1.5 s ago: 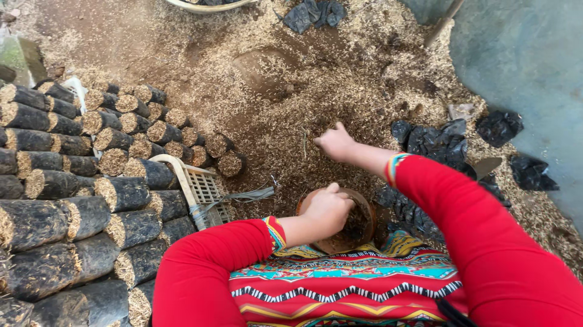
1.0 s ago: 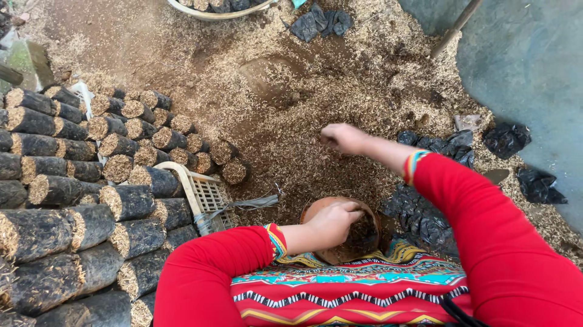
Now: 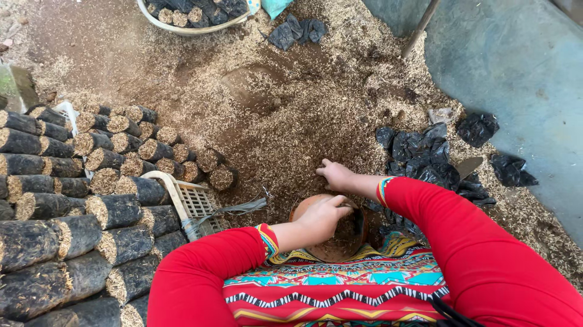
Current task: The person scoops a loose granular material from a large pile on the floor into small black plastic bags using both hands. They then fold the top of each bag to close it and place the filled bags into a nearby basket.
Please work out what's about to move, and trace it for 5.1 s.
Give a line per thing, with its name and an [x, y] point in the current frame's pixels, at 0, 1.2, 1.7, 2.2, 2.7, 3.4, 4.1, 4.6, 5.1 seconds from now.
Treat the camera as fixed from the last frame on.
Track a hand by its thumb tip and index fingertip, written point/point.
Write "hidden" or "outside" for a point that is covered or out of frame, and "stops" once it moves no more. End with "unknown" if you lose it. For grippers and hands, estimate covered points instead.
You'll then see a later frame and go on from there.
small black plastic bag of soil mix: [347, 223] [338, 221] [344, 220] [341, 221] [339, 218] [331, 209] [339, 218] stops
left hand: [333, 222]/[350, 211] [324, 212]/[332, 197] [328, 219]/[336, 211] [326, 217]/[333, 211] [325, 214]/[326, 209] [325, 210]/[329, 199] [327, 215]/[329, 211] [325, 219]/[337, 206] [327, 221]/[331, 205]
right hand: [328, 188]/[318, 174] [357, 219]/[343, 221] [308, 177]/[293, 153] [333, 186]/[322, 174] [346, 165]/[356, 142] [338, 214]/[327, 192] [351, 200]/[345, 205] [333, 192]/[329, 172] [337, 175]/[334, 171]

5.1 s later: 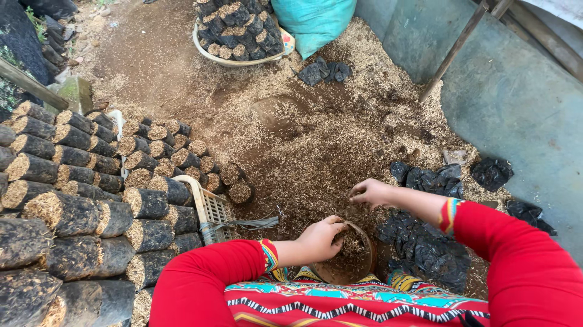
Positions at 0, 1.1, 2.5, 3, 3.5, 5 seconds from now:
small black plastic bag of soil mix: [350, 242] [337, 243] [347, 235] [348, 238] [341, 242] [339, 244]
left hand: [338, 242]/[344, 228] [332, 236]/[341, 226] [336, 238]/[343, 232] [334, 236]/[342, 228] [331, 236]/[344, 223] [332, 237]/[327, 234]
right hand: [351, 202]/[349, 199] [357, 249]/[341, 238] [345, 218]/[341, 199] [351, 215]/[345, 212] [353, 253]/[337, 233] [360, 257]/[343, 250]

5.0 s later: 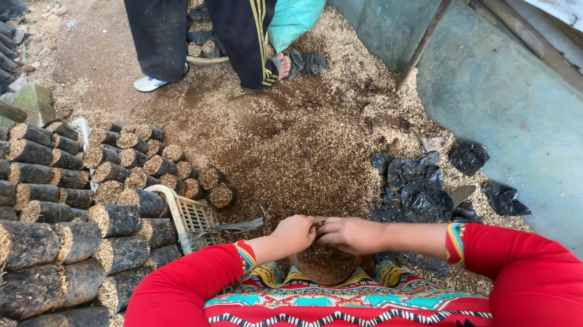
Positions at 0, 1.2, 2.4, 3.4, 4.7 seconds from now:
left hand: [312, 229]/[308, 227] [313, 233]/[311, 217] [316, 248]/[315, 271] [316, 240]/[309, 261] [316, 243]/[317, 262]
right hand: [340, 248]/[323, 243] [347, 210]/[341, 207] [341, 241]/[329, 231] [377, 174]/[373, 167] [337, 255]/[321, 245]

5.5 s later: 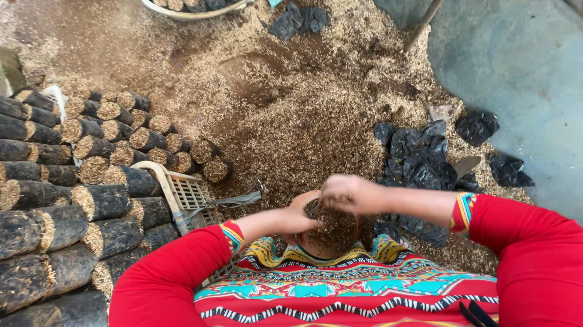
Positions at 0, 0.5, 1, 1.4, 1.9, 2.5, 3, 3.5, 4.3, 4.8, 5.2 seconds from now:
small black plastic bag of soil mix: [328, 218] [333, 218] [329, 215] [320, 212] [317, 214] [324, 213] [322, 212] [319, 212] [316, 212] [317, 214] [328, 216]
left hand: [318, 222]/[320, 211] [328, 217]/[317, 196] [315, 216]/[322, 190] [312, 217]/[307, 219] [313, 212]/[331, 200] [312, 214]/[312, 196] [309, 209]/[318, 192] [311, 207]/[309, 206] [309, 202]/[316, 198] [310, 205]/[304, 208] [323, 207]/[321, 193]
right hand: [333, 205]/[328, 199] [327, 183]/[321, 179] [336, 209]/[325, 198] [338, 226]/[322, 219] [335, 229]/[314, 219] [338, 175]/[327, 169] [339, 180]/[332, 176] [340, 229]/[324, 223] [333, 219]/[314, 214] [339, 227]/[321, 224] [337, 209]/[332, 197]

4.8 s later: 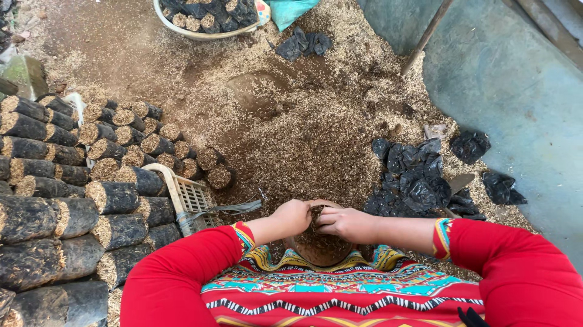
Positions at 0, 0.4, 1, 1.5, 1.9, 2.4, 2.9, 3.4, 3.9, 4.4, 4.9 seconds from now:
small black plastic bag of soil mix: [317, 223] [328, 224] [324, 217] [326, 218] [324, 219] [319, 222] [324, 219] [329, 219] [324, 218] [326, 222] [329, 226]
left hand: [310, 213]/[305, 216] [323, 216]/[321, 202] [313, 212]/[316, 198] [319, 203]/[319, 200] [314, 206]/[308, 197] [314, 210]/[312, 211] [321, 211]/[312, 197] [311, 223]/[324, 200] [313, 223]/[326, 198] [317, 225]/[319, 234] [315, 218]/[310, 219]
right hand: [338, 235]/[321, 231] [337, 218]/[332, 206] [334, 190]/[328, 191] [344, 201]/[336, 194] [343, 202]/[334, 194] [334, 223]/[324, 220] [352, 206]/[330, 197] [345, 203]/[333, 195] [340, 223]/[322, 217] [340, 224]/[321, 218] [337, 216]/[329, 211]

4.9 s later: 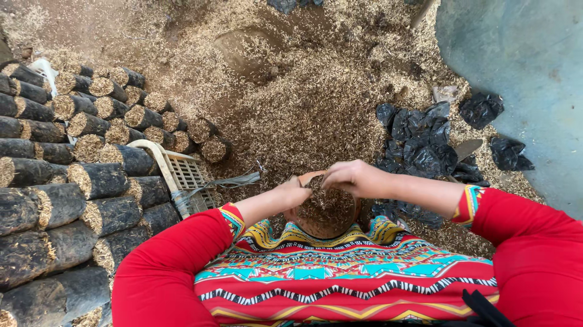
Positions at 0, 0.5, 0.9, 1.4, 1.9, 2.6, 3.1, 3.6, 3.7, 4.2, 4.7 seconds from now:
small black plastic bag of soil mix: [326, 197] [317, 191] [313, 179] [297, 161] [250, 161] [212, 169] stops
empty black plastic bag: [385, 114] [385, 114] [385, 114] [385, 114] [385, 114] [385, 114] [385, 114] [385, 114] [385, 114] [387, 119] [335, 124]
left hand: [311, 190]/[306, 190] [315, 178]/[315, 174] [304, 172]/[289, 174] [287, 157]/[278, 163] [243, 168]/[246, 170] [216, 175]/[215, 176] [230, 195]/[212, 183] [248, 215]/[243, 215] [249, 222]/[244, 220] [269, 177]/[267, 175] [329, 119]/[327, 118]
right hand: [335, 189]/[326, 184] [323, 182]/[316, 171] [324, 167]/[321, 161] [306, 148]/[303, 141] [308, 151]/[303, 141] [344, 167]/[341, 163] [353, 171]/[348, 167] [366, 172]/[365, 165] [382, 158]/[384, 154] [395, 130]/[400, 120] [354, 123]/[352, 123]

